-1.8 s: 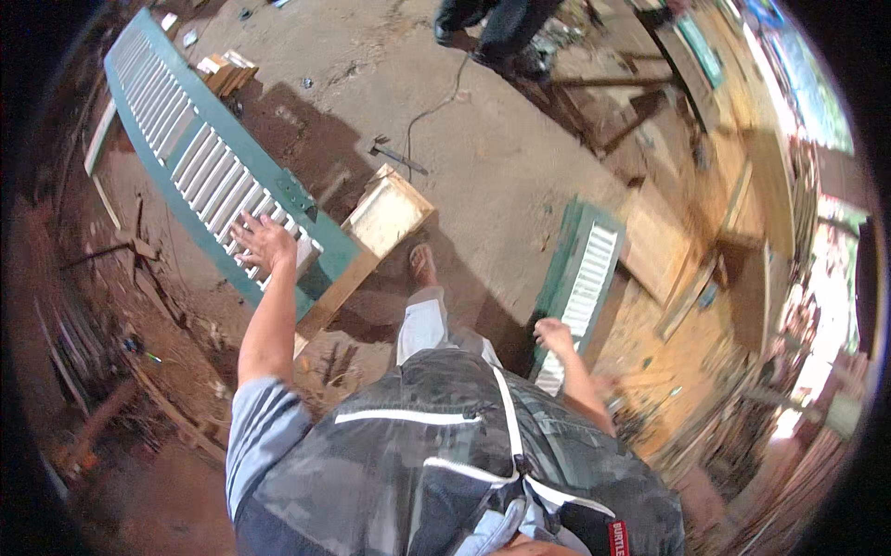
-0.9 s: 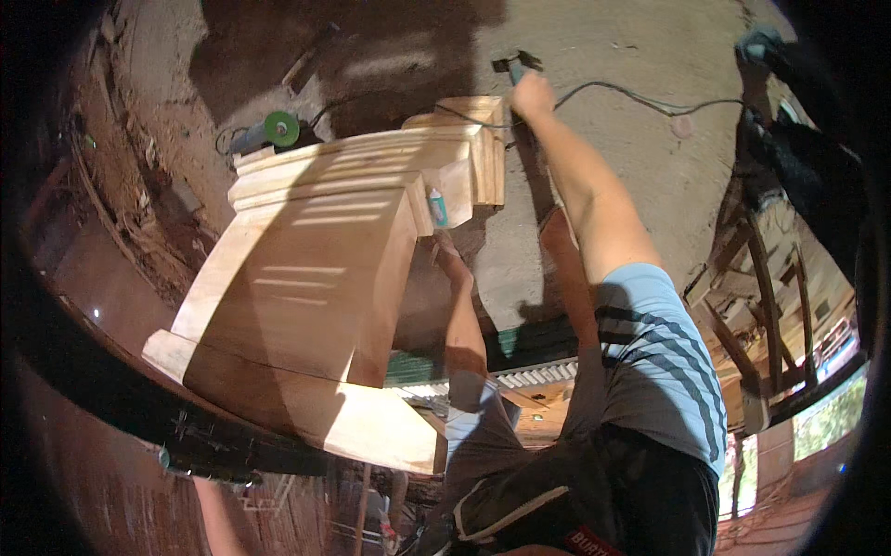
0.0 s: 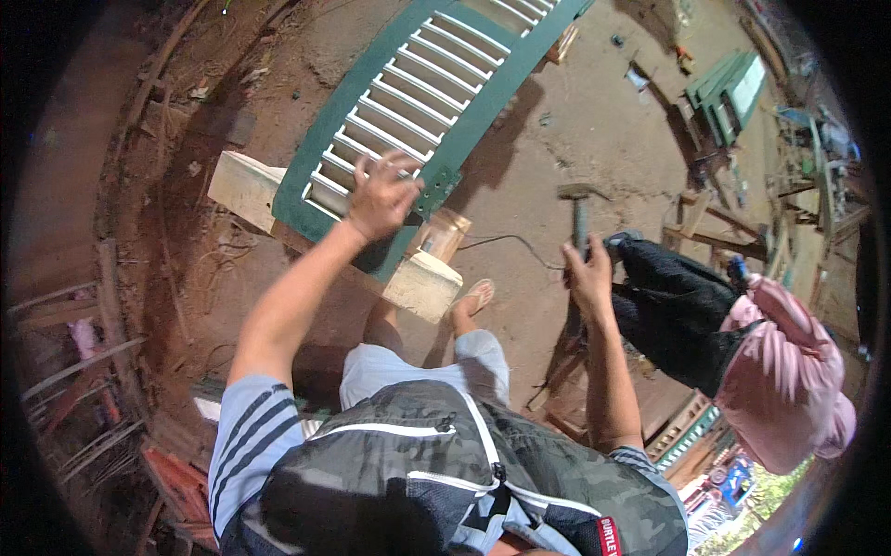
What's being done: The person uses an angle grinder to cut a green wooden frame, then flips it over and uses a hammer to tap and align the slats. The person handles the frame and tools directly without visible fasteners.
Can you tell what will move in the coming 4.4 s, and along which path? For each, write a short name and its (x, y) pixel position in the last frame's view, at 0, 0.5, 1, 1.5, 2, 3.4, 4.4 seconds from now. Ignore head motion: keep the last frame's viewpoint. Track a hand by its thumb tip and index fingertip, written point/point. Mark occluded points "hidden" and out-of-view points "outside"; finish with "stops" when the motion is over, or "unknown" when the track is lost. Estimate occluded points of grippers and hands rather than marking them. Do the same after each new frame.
claw hammer with metal handle: (579, 234) (436, 197) (452, 141) (510, 90) (505, 217) (497, 117) (515, 213)
left hand: (411, 192)/(419, 177) (331, 167)/(304, 145) (333, 172)/(308, 154) (334, 171)/(308, 151) (336, 170)/(309, 147) (323, 189)/(293, 167) (326, 165)/(300, 144)
right hand: (564, 238)/(571, 236) (480, 194)/(481, 187) (470, 183)/(491, 174) (475, 187)/(505, 182) (527, 249)/(544, 238) (500, 190)/(514, 178) (544, 243)/(544, 226)

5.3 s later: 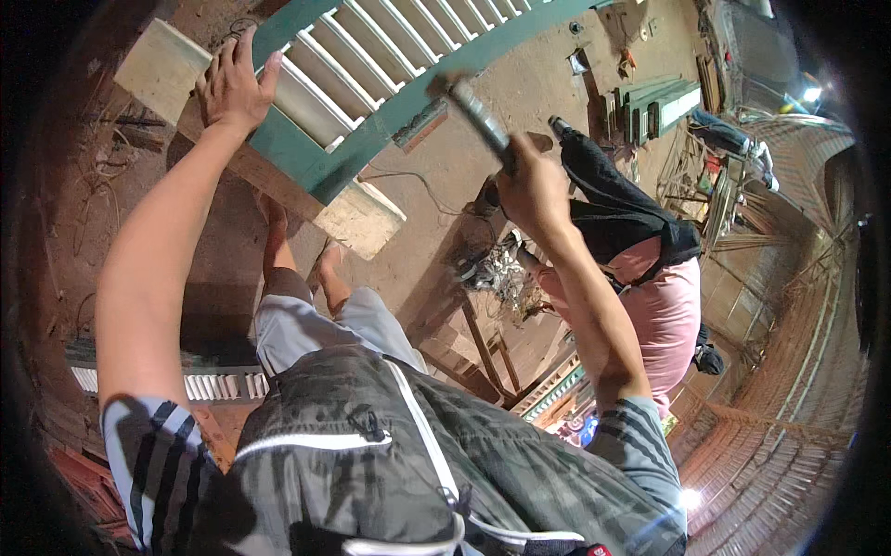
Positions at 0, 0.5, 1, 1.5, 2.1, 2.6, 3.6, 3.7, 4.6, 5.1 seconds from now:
claw hammer with metal handle: (482, 122) (567, 65) (576, 127) (540, 125) (408, 226) (419, 197) (370, 205) (370, 205) (513, 246) (405, 200)
left hand: (277, 56)/(252, 25) (273, 54)/(249, 25) (278, 52)/(254, 21) (281, 47)/(256, 17) (265, 54)/(240, 26) (364, 24)/outside outside outside outside (306, 7)/outside
right hand: (506, 166)/(505, 142) (536, 126)/(554, 113) (510, 150)/(517, 147) (504, 169)/(521, 164) (413, 263)/(420, 255) (399, 215)/(393, 219) (398, 237)/(383, 236) (397, 234)/(378, 233) (510, 237)/(519, 227) (487, 176)/(461, 190)

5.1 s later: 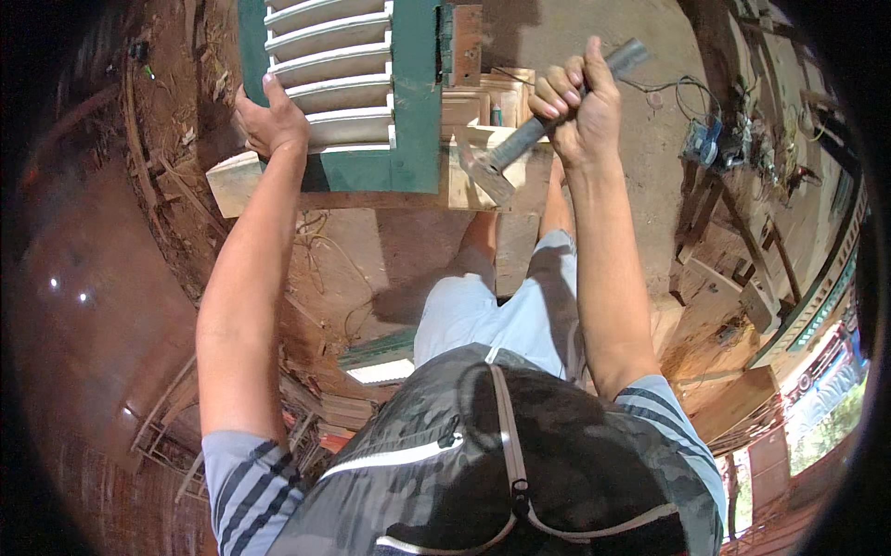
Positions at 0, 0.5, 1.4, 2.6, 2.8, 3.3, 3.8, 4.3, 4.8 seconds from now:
claw hammer with metal handle: (526, 136) (519, 102) (523, 107) (518, 111) (516, 100) (513, 107) (516, 136) (524, 100) (522, 118)
right hand: (606, 44)/(586, 82) (574, 8)/(563, 44) (598, 35)/(579, 66) (587, 50)/(586, 79) (569, 26)/(575, 54) (586, 69)/(585, 96) (597, 65)/(597, 97) (566, 28)/(578, 52) (585, 60)/(586, 84)

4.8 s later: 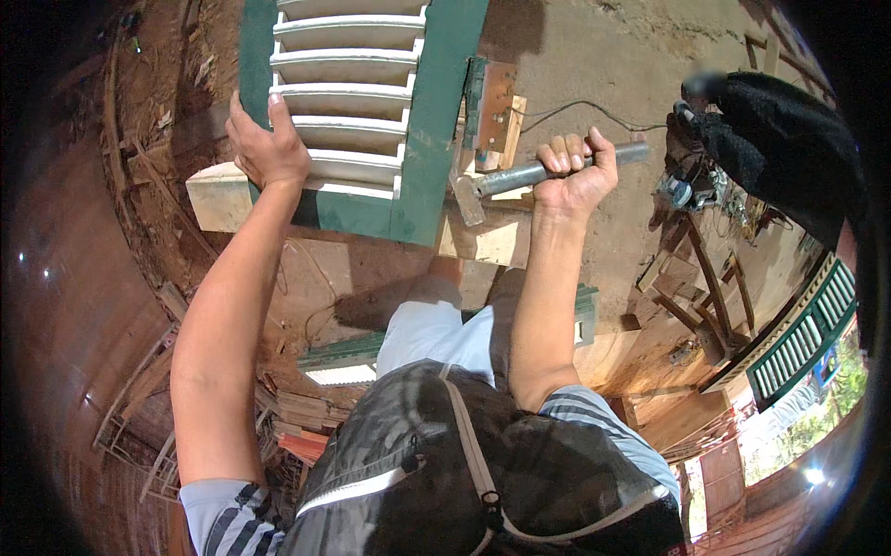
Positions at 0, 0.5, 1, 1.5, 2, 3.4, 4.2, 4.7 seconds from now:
claw hammer with metal handle: (522, 175) (519, 166) (515, 152) (559, 130) (537, 117) (533, 154) (532, 152) (530, 162)
rusty green-painted metal hinge: (490, 106) (486, 128) (485, 121) (475, 111) stops
left hand: (278, 92)/(238, 91) (486, 130)/(500, 125) (497, 86)/(509, 56) (390, 46)/outside (391, 35)/outside (381, 39)/outside (374, 44)/outside (376, 54)/(358, 9)
right hand: (595, 128)/(591, 152) (588, 118)/(585, 143) (587, 108)/(580, 127) (681, 106)/(664, 119) (644, 79)/(634, 82) (665, 123)/(651, 143) (649, 106)/(647, 129) (643, 118)/(642, 142)

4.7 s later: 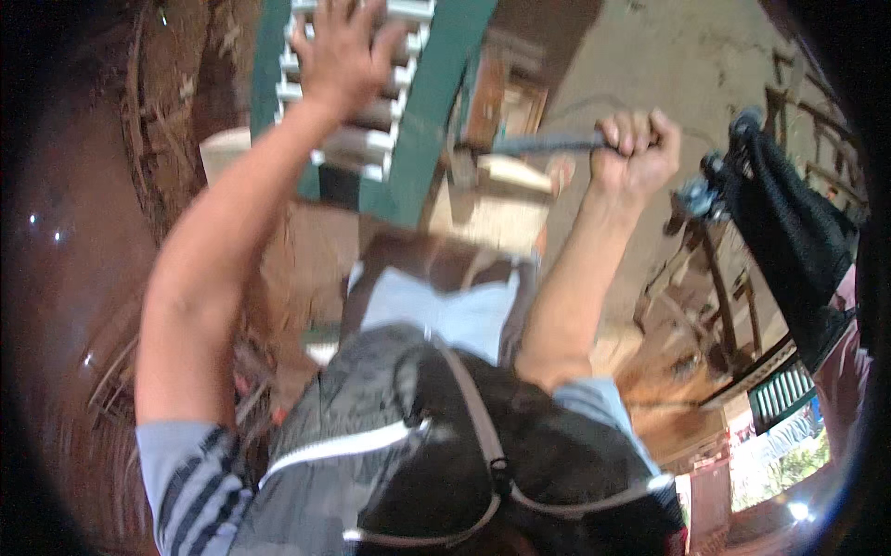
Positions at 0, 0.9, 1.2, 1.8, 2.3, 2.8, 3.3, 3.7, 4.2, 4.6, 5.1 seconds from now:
claw hammer with metal handle: (543, 142) (572, 50) (566, 77) (537, 29) (572, 95) (580, 119) (657, 209) (573, 42) (604, 96) (761, 47) (668, 208)
left hand: (396, 22)/outside (372, 29)/outside (329, 102)/(285, 96) (332, 91)/(290, 84) (325, 97)/(288, 86) (306, 101)/(274, 89) (311, 94)/(277, 86) (307, 103)/(277, 94) (308, 102)/(279, 94) (305, 105)/(278, 96) (309, 98)/(279, 87)
right hand: (662, 110)/(659, 134) (747, 80)/(725, 83) (635, 109)/(624, 101) (586, 103)/(611, 78) (619, 154)/(644, 144) (610, 161)/(638, 154) (662, 198)/(678, 191) (614, 134)/(640, 114) (637, 146)/(662, 142) (626, 99)/(644, 96) (669, 236)/(672, 261)

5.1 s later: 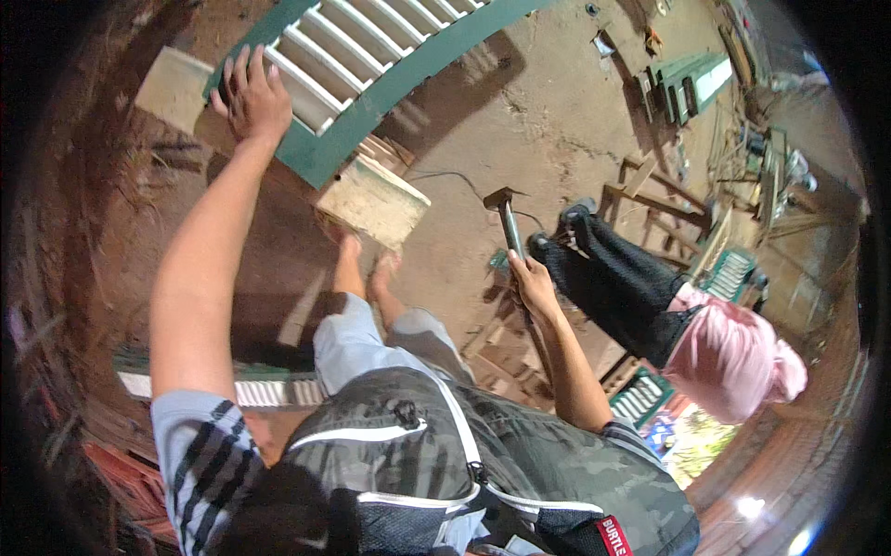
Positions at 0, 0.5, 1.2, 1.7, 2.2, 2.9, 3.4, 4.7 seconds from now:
claw hammer with metal handle: (511, 234) (480, 278) (458, 260) (488, 264) (513, 232) (451, 145) (440, 130) (497, 163)
left hand: (275, 65)/(261, 42) (262, 72)/(250, 48) (240, 67)/(229, 47) (356, 75)/(340, 31) outside (394, 3)/outside (395, 4)/outside (388, 6)/outside
right hand: (511, 254)/(512, 275) (468, 300)/(471, 311) (451, 291)/(460, 276) (485, 291)/(488, 271) (501, 255)/(512, 239) (521, 140)/(499, 160) (503, 117)/(487, 137) (531, 173)/(516, 184)

